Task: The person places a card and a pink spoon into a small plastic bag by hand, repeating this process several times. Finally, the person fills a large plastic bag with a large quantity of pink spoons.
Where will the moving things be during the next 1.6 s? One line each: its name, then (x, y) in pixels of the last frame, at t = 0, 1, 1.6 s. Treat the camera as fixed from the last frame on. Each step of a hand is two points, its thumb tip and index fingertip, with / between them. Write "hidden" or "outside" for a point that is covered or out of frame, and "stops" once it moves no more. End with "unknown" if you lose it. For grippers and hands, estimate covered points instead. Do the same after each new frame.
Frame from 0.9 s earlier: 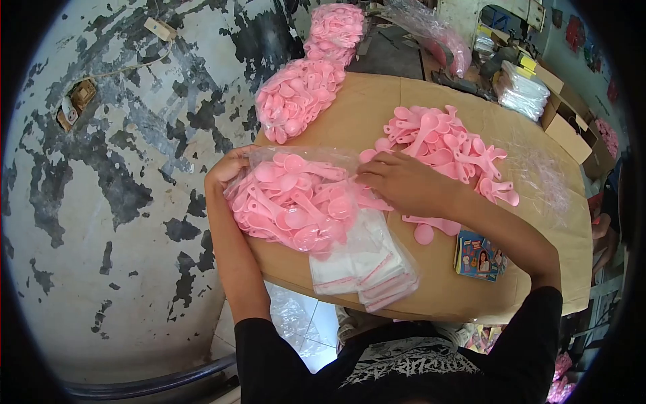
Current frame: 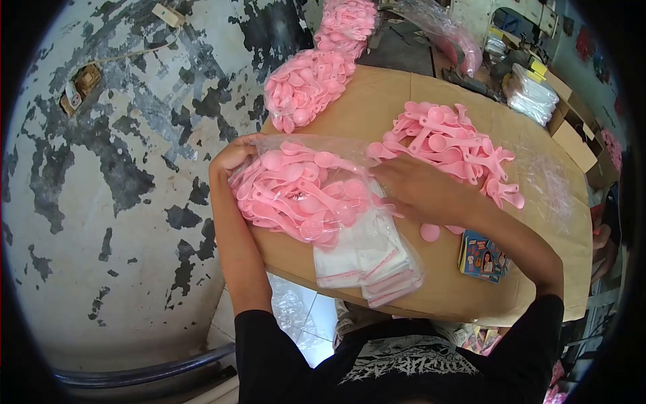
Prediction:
right hand: (389, 201)/(378, 178) (413, 211)/(392, 186) (374, 188)/(375, 173)

